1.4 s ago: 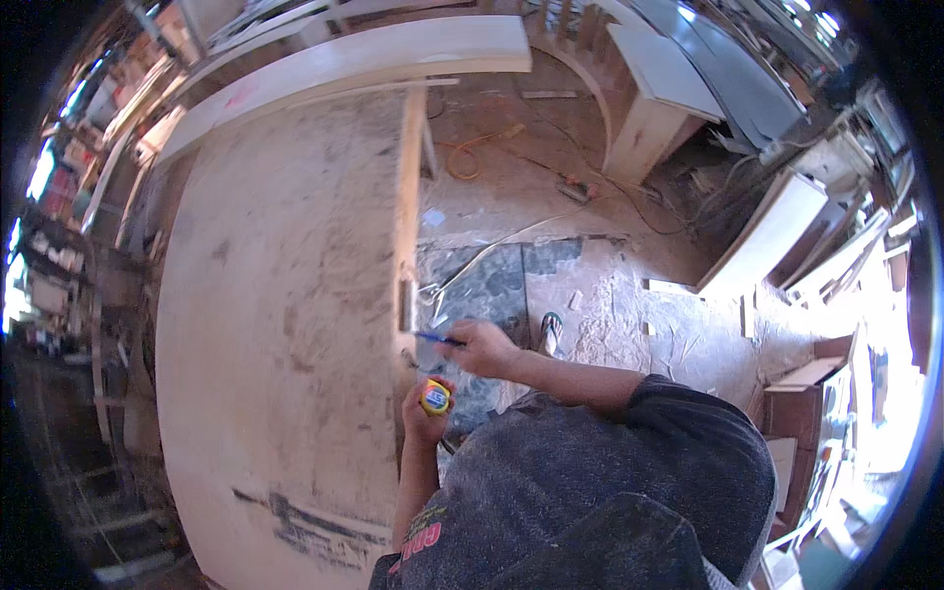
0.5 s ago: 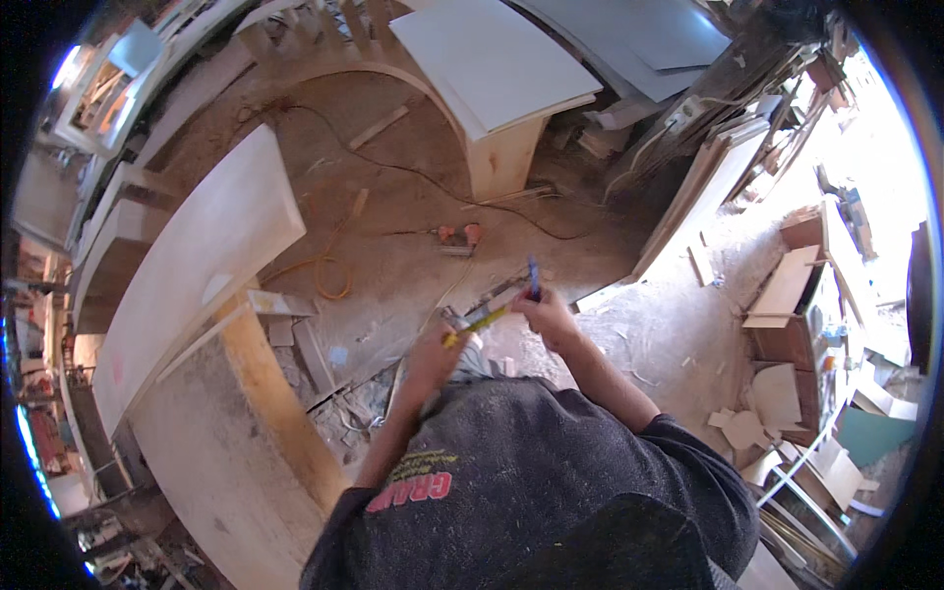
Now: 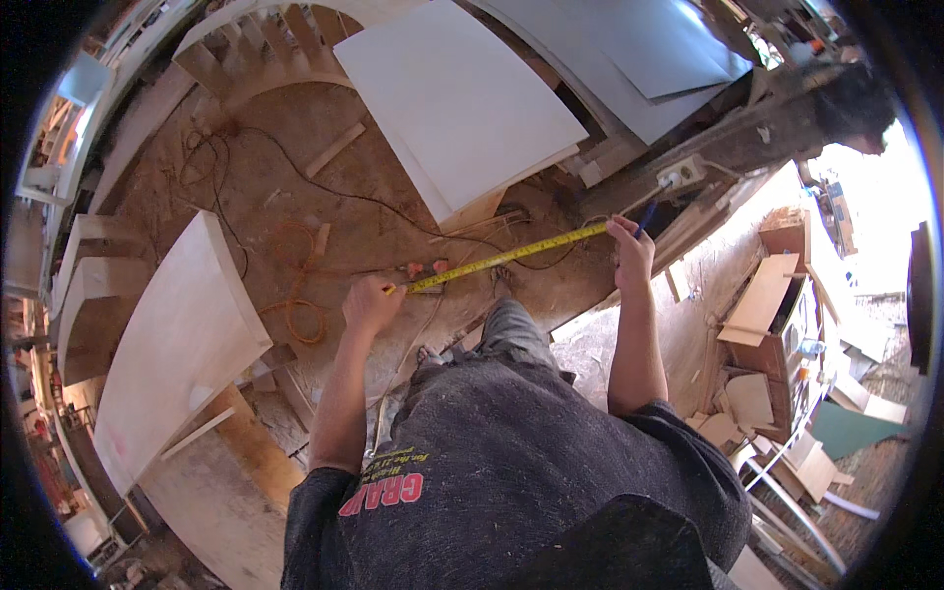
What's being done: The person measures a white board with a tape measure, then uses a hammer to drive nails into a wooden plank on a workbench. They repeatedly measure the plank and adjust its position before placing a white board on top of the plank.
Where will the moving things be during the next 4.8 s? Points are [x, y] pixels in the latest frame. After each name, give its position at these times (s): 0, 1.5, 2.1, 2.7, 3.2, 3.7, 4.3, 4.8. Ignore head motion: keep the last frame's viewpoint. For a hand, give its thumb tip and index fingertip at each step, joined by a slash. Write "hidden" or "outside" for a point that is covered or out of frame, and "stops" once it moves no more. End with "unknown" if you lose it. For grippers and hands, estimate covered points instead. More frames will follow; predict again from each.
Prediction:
yellow tape measure: [391, 289] [424, 233] stops
blue pen: [645, 220] [592, 128] stops
left hand: [402, 292]/[393, 291] [427, 221]/[417, 234] [424, 224]/[411, 233] [427, 225]/[418, 229] [427, 223]/[415, 233] stops
right hand: [613, 224]/[616, 217] [592, 139]/[599, 140] stops

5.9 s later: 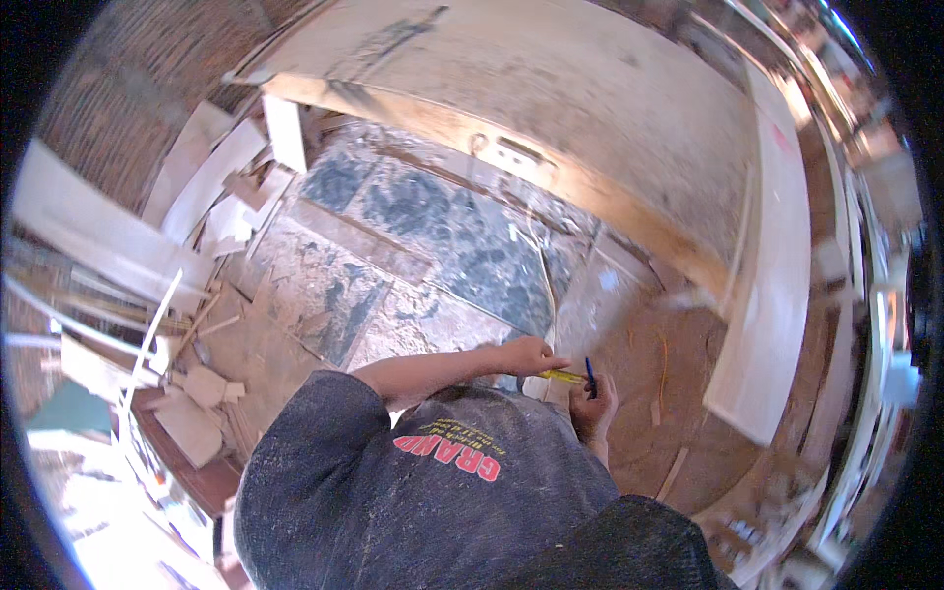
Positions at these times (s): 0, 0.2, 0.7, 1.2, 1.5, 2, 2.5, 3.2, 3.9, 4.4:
yellow tape measure: [546, 372] [505, 293] [394, 154] [338, 98] [351, 69] [341, 54] [336, 47] stops
blue pen: [590, 378] [563, 312] [413, 153] [349, 102] [363, 73] [352, 59] [339, 70] [399, 62] [412, 58] [412, 58]
long wooden T-shaped saw fence: hidden [300, 26] [300, 26] [300, 26] [300, 26] [300, 26] [302, 22] outside [328, 20] [329, 39]
left hand: [567, 362]/[540, 371] [516, 282]/[518, 300] [393, 154]/[409, 152] [308, 140]/[316, 148] [261, 121]/[265, 125] [241, 115]/[245, 126] [249, 88]/[255, 98] [241, 49]/[238, 38] [288, 89]/[298, 67] [284, 56]/[281, 50]
right hand: [581, 385]/[589, 377] [542, 314]/[550, 306] [404, 179]/[406, 157] [349, 118]/[355, 102] [357, 85]/[369, 72] [346, 68]/[360, 59] [330, 73]/[342, 68] [386, 66]/[402, 60] [378, 100]/[390, 96] [338, 107]/[350, 106]

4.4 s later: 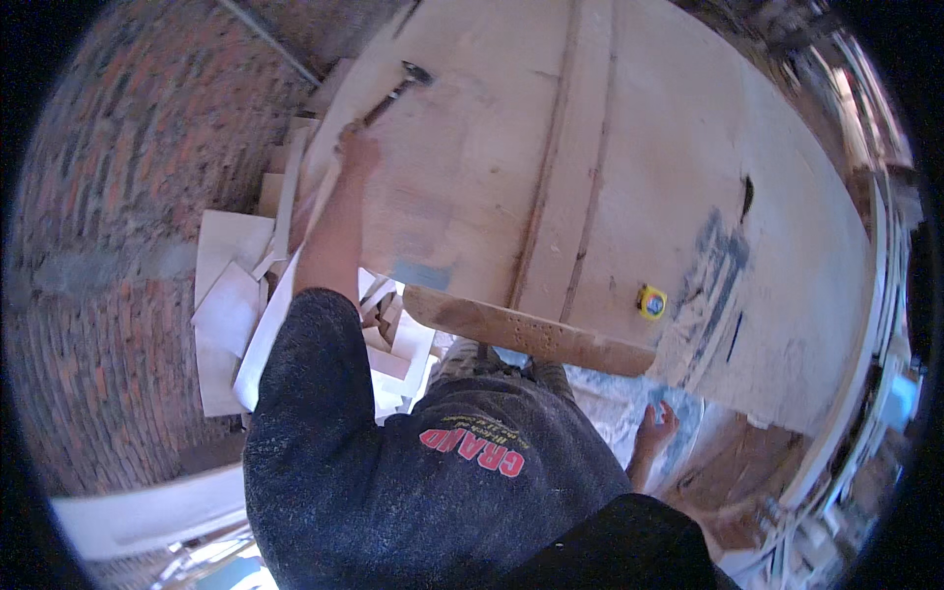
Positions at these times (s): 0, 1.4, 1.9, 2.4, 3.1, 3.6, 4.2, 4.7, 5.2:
long wooden T-shaped saw fence: [572, 170] [572, 170] [564, 189] [567, 171] [477, 164] [445, 168] [459, 154] [450, 167] [447, 198]
hammer with wooden handle: [383, 103] [659, 351] [608, 231] [587, 226] [631, 213] [602, 165] [565, 24] [558, 25] [479, 221]
left hand: [375, 139]/[359, 123] [580, 351]/[555, 291] [560, 363]/[550, 295] [550, 356]/[553, 301] [423, 330]/[423, 300] [341, 395]/[307, 379] [367, 380]/[360, 378] [372, 382]/[364, 380] [392, 338]/[382, 342]
right hand: [650, 407]/[663, 404] [670, 308]/[658, 303] [612, 245]/[617, 223] [595, 241]/[599, 220] [625, 235]/[625, 224] [597, 177]/[595, 164] [568, 45]/[570, 26] [568, 45]/[565, 30] [507, 231]/[505, 204]

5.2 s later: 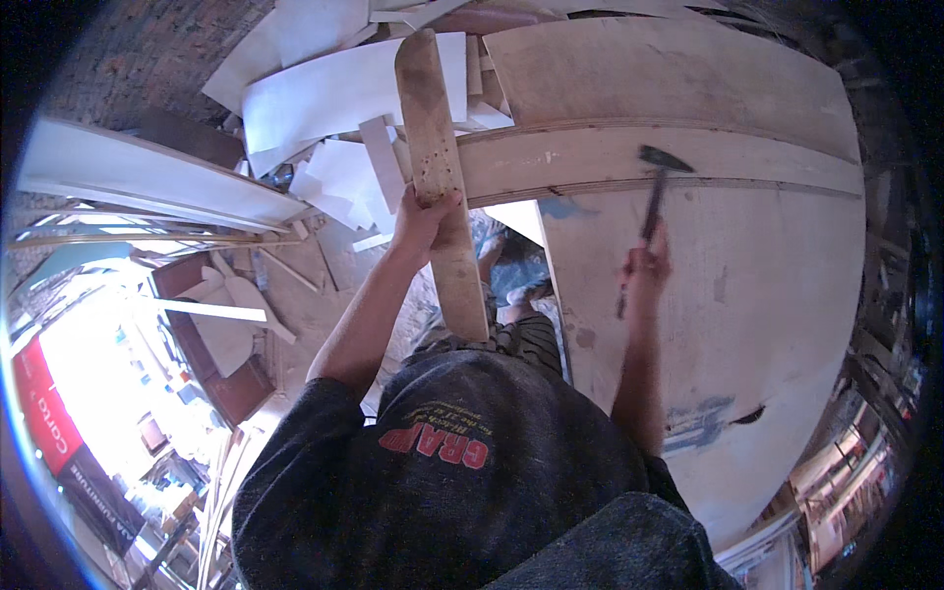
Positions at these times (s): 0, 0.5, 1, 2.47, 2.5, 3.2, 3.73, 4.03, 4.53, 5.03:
yellow tape measure: [645, 403] [645, 403] [645, 403] [596, 442] [582, 446] hidden hidden hidden [625, 463] [674, 517]
long wooden T-shaped saw fence: [627, 156] [646, 157] [721, 168] [714, 261] [714, 260] [719, 260] [730, 272] [743, 260] [726, 319] [726, 319]
hammer with wooden handle: [651, 218] [546, 241] [625, 466] [609, 504] stops
left hand: [459, 194]/[440, 184] [422, 134]/[432, 143] [442, 111]/[438, 106] [498, 205]/[485, 208] [501, 203]/[490, 206] [516, 185]/[509, 182] [501, 177]/[479, 188] [530, 219]/[503, 212] [613, 437]/[608, 428] [629, 297]/[627, 289]
right hand: [641, 240]/[660, 221] [544, 276]/[558, 246] [601, 452]/[611, 454] [595, 426]/[598, 420] [587, 431]/[586, 425] [535, 368]/[525, 373] [535, 384]/[529, 383] [612, 416]/[604, 400] [613, 447]/[633, 422] [669, 476]/[669, 472]

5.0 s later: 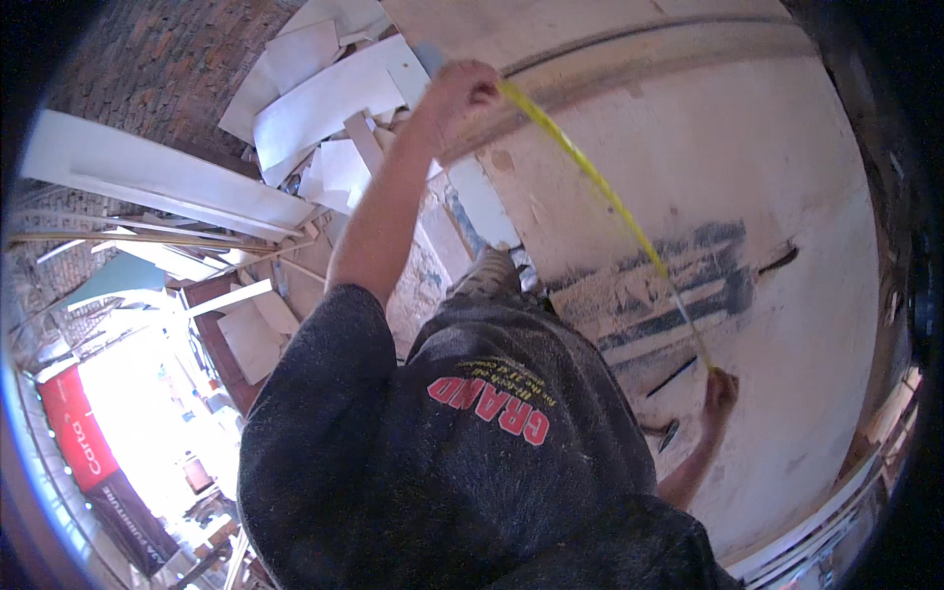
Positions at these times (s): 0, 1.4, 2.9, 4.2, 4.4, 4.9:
yellow tape measure: [718, 379] [767, 347] [765, 319] stops
long wooden T-shaped saw fence: [612, 62] [631, 44] [593, 20] [618, 68] [626, 70] [641, 70]
left hand: [498, 81]/[503, 84] [461, 171]/[473, 174] [401, 54]/[407, 70] [406, 137]/[406, 150] [467, 184]/[466, 189] [469, 165]/[472, 166]
right hand: [711, 376]/[711, 372] [765, 342]/[767, 340] [762, 314]/[764, 316] stops

